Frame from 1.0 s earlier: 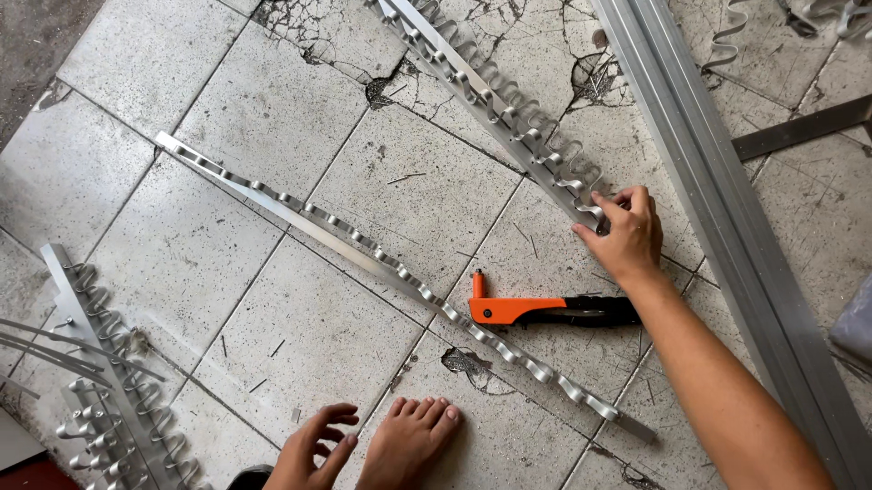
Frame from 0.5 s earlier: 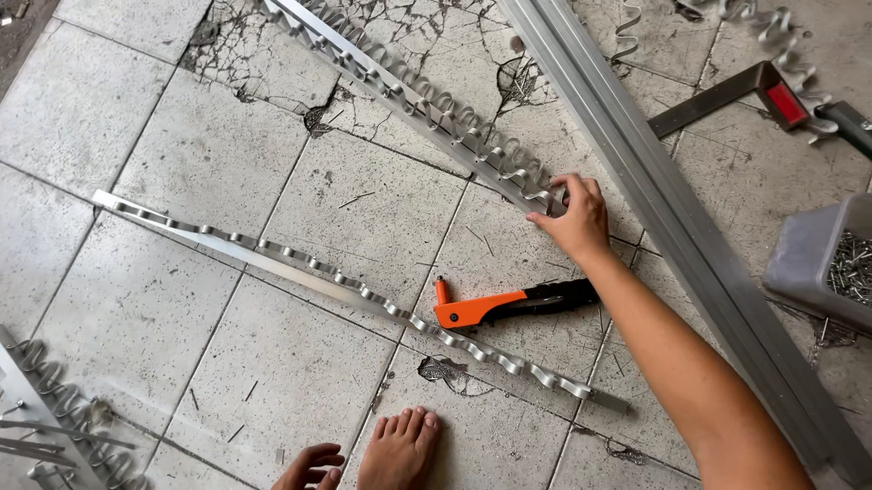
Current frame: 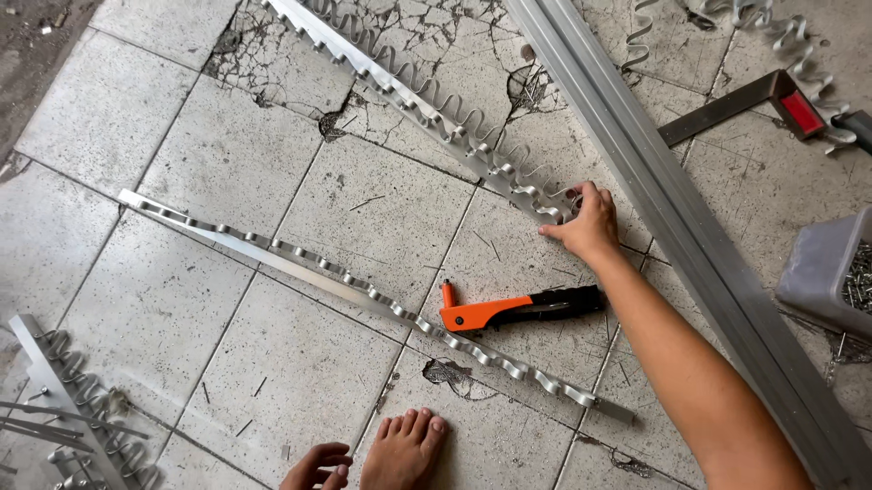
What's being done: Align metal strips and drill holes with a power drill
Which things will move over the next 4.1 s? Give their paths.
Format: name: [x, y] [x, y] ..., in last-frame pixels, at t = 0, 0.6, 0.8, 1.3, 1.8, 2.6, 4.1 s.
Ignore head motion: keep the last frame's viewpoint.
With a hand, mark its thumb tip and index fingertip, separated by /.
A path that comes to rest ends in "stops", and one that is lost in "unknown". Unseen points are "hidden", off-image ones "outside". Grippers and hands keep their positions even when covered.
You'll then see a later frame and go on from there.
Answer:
bundle of aluminium bars with wavy strips: [405, 98] [407, 85] [405, 93] [443, 115] [439, 105] [439, 105] hidden
single aluminium bar with wavy strip: [365, 291] [365, 291] [365, 291] [365, 291] [346, 290] [364, 328] [383, 339]
left hand: [431, 441]/[437, 418] [433, 446]/[441, 420] [450, 445]/[444, 409] [431, 440]/[433, 424] [525, 382]/[521, 369] [529, 407]/[554, 409] [552, 441]/[562, 442]
right hand: [542, 228]/[574, 191] [561, 212]/[577, 180] [559, 207]/[567, 181] [582, 218]/[606, 177] outside/[739, 474] outside outside

